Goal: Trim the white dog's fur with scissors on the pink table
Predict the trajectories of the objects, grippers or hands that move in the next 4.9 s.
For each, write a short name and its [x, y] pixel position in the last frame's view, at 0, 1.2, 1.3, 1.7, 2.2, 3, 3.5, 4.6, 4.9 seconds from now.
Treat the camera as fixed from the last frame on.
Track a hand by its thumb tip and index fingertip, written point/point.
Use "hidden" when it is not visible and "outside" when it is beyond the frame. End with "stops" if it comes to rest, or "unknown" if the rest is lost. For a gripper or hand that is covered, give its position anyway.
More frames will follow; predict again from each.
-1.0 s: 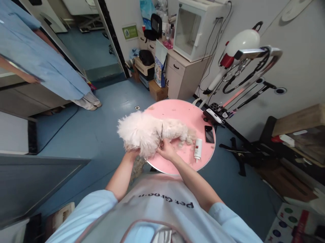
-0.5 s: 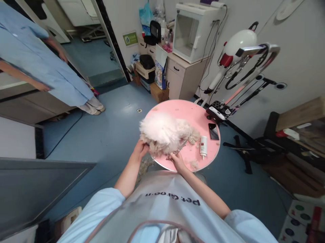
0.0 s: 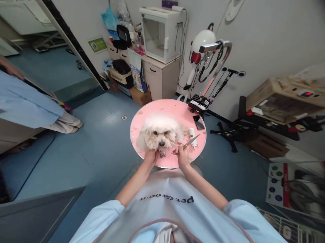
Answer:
silver grooming scissors: [186, 144] [171, 130] [172, 132] [175, 133] [169, 131] [168, 125] [169, 120] [145, 114] [142, 119]
fluffy white dog: [161, 134] [158, 131] [158, 131] [156, 132] [152, 131] [149, 131] hidden [141, 136] [141, 136]
left hand: [159, 143]/[156, 137] [156, 142]/[157, 142] [156, 143]/[156, 143] [153, 143]/[153, 142] [151, 143]/[151, 142] [148, 143]/[150, 147] unknown
right hand: [178, 141]/[175, 142] [174, 145]/[174, 143] [175, 146]/[175, 144] [173, 146]/[171, 142] [171, 144]/[170, 141] [175, 136]/[172, 133] [175, 130]/[171, 127] [153, 113]/[153, 110] [148, 115]/[150, 113]

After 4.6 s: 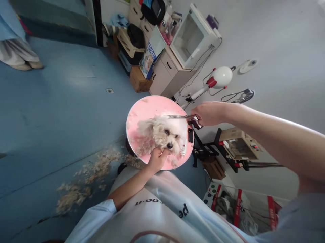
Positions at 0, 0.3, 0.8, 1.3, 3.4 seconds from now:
silver grooming scissors: [185, 117] [184, 122] [177, 122] [175, 125] [173, 150]
fluffy white dog: [164, 134] [164, 133] [163, 135] [164, 136] [185, 134]
left hand: [167, 150]/[161, 159] [170, 150]/[165, 159] [172, 154]/[165, 162] [172, 154]/[167, 163] [178, 139]/[173, 145]
right hand: [200, 123]/[195, 118] [199, 124]/[196, 121] [194, 125]/[190, 124] [187, 129]/[185, 127] [167, 153]/[171, 148]

